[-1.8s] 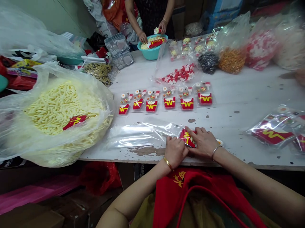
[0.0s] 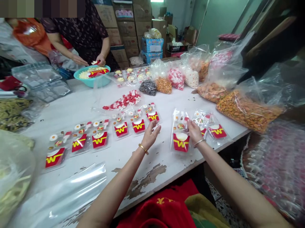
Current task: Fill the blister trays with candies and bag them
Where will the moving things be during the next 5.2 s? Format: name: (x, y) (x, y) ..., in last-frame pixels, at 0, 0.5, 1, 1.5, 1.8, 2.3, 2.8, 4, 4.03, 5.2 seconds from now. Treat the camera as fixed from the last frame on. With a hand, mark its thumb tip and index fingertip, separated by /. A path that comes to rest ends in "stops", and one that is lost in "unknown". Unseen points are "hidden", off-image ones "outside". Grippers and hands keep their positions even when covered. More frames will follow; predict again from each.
blister tray of fries-shaped candy: (181, 133) (175, 127) (178, 131) (178, 131) (178, 131) (178, 131) (178, 131) (178, 131) (178, 131) hidden
blister tray of fries-shaped candy: (152, 113) (155, 124) (148, 169) (141, 171) (144, 177) (148, 177) (148, 169) (152, 160) (152, 160) (176, 131)
blister tray of fries-shaped candy: (137, 122) (137, 122) (137, 122) (137, 122) (137, 122) (137, 122) (137, 122) (137, 122) (137, 122) (143, 135)
clear plastic sleeve bag: (181, 132) (175, 127) (177, 131) (177, 131) (177, 131) (177, 131) (177, 131) (177, 131) (177, 131) hidden
clear plastic sleeve bag: hidden hidden hidden (81, 196) (92, 184) (100, 183) (103, 181) (145, 165) (146, 165) (177, 133)
left hand: (161, 128)/(159, 122) (162, 137)/(161, 136) (121, 184)/(120, 177) (109, 183)/(110, 186) (122, 182)/(122, 185) (124, 187)/(124, 177) (129, 191)/(129, 195) (162, 153)/(159, 153) (164, 153)/(161, 152) (151, 152)/(148, 150)
right hand: (188, 121)/(184, 122) (177, 121)/(178, 112) (153, 182)/(135, 163) (138, 194)/(123, 167) (142, 198)/(125, 171) (142, 196)/(129, 174) (135, 187)/(130, 164) (161, 163)/(162, 149) (160, 163)/(161, 151) (169, 126)/(169, 114)

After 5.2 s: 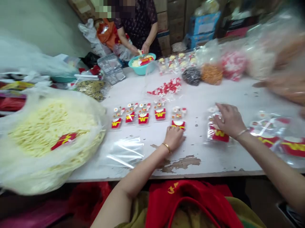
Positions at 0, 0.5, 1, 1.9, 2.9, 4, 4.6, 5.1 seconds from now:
blister tray of fries-shaped candy: (178, 120) (177, 143) (179, 156) (175, 152) (173, 148) (253, 127) (243, 129) (238, 131)
blister tray of fries-shaped candy: (160, 110) (160, 110) (160, 110) (160, 110) (160, 110) (160, 110) (165, 115) (174, 142)
clear plastic sleeve bag: hidden (122, 154) (132, 150) (142, 140) (165, 152) (255, 124) (244, 130) (238, 131)
left hand: (186, 138)/(182, 135) (139, 167)/(137, 164) (157, 151)/(157, 154) (154, 157)/(154, 160) (167, 149)/(168, 149) (190, 124)/(188, 122) (175, 130)/(170, 126) (146, 143)/(146, 141)
right hand: (213, 117)/(215, 104) (179, 162)/(165, 141) (177, 171)/(162, 149) (169, 163)/(166, 142) (184, 150)/(187, 138) (263, 106)/(256, 111) (239, 109)/(249, 107) (177, 161)/(163, 137)

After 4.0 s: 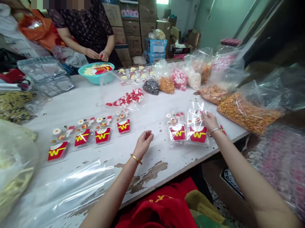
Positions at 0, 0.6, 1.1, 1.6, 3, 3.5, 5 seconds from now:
blister tray of fries-shaped candy: (197, 127) (193, 129) (187, 132) stops
blister tray of fries-shaped candy: (123, 122) (129, 129) (142, 156) (139, 157) (136, 162) (139, 158) (131, 171)
clear plastic sleeve bag: (197, 124) (193, 130) (187, 133) stops
clear plastic sleeve bag: hidden hidden (65, 191) (73, 178) (87, 177) (96, 179) (127, 176)
left hand: (153, 134)/(152, 132) (141, 143)/(136, 139) (105, 169)/(106, 166) (108, 159)/(107, 160) (112, 176)/(112, 179) (132, 174)/(130, 178) (140, 135)/(138, 137)
right hand: (198, 111)/(197, 115) (187, 114)/(193, 111) (146, 178)/(129, 155) (136, 174)/(126, 153) (128, 184)/(125, 156) (132, 173)/(128, 151) (143, 142)/(150, 133)

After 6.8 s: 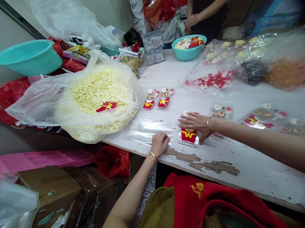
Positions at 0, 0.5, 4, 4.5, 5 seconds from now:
blister tray of fries-shaped candy: (189, 129) (189, 139) (206, 154) (215, 157) (273, 126)
clear plastic sleeve bag: (150, 133) (151, 132) (202, 155) (218, 157) (276, 125)
left hand: (169, 138)/(167, 139) (168, 136)/(168, 139) (223, 145)/(220, 144) (234, 125)/(226, 126) (220, 115)/(218, 105)
right hand: (199, 144)/(179, 127) (189, 151)/(175, 133) (216, 150)/(216, 147) (239, 139)/(241, 136) (297, 110)/(290, 110)

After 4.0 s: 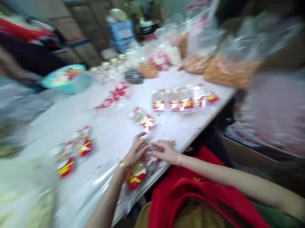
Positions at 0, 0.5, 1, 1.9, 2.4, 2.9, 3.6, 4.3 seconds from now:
blister tray of fries-shaped candy: (141, 170) (146, 164) (161, 107) stops
blister tray of fries-shaped candy: (84, 142) (84, 142) (84, 142) (79, 148) (126, 144) (139, 156) (143, 164) (141, 158)
clear plastic sleeve bag: (137, 176) (147, 162) (160, 106) stops
clear plastic sleeve bag: hidden hidden hidden hidden (81, 214) (84, 212) (82, 201) (93, 187)
left hand: (149, 144)/(149, 144) (141, 126)/(140, 130) (132, 125)/(125, 119) (89, 153)/(87, 150) (129, 162)/(131, 157) (111, 180)/(108, 182) (125, 178)/(125, 176) (123, 185)/(125, 189)
right hand: (147, 155)/(149, 149) (150, 133)/(152, 128) (159, 92)/(160, 93) (142, 142)/(139, 133) (144, 132)/(140, 126) (141, 178)/(124, 158) (146, 178)/(124, 168) (138, 175)/(123, 161)

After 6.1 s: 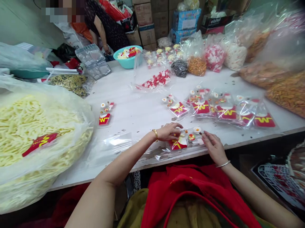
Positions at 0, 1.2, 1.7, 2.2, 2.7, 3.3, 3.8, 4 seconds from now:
blister tray of fries-shaped candy: (186, 139) (177, 109) (174, 106) (173, 110) stops
blister tray of fries-shaped candy: (105, 114) (105, 114) (105, 115) (143, 135) (149, 142) (153, 147) (151, 146) (150, 146)
clear plastic sleeve bag: (179, 142) (177, 109) (174, 107) (173, 110) stops
clear plastic sleeve bag: hidden hidden hidden (108, 146) (105, 153) (108, 146) (111, 144) (113, 139)
left hand: (178, 140)/(179, 140) (152, 111)/(150, 109) (113, 116)/(110, 113) (150, 142)/(150, 136) (126, 146)/(126, 148) (132, 145)/(133, 147) (136, 147)/(138, 144) (133, 149)/(135, 144)
right hand: (205, 137)/(202, 131) (177, 101)/(178, 101) (161, 118)/(160, 112) (154, 144)/(145, 126) (152, 150)/(141, 135) (155, 158)/(140, 140) (153, 158)/(138, 141) (151, 158)/(139, 140)

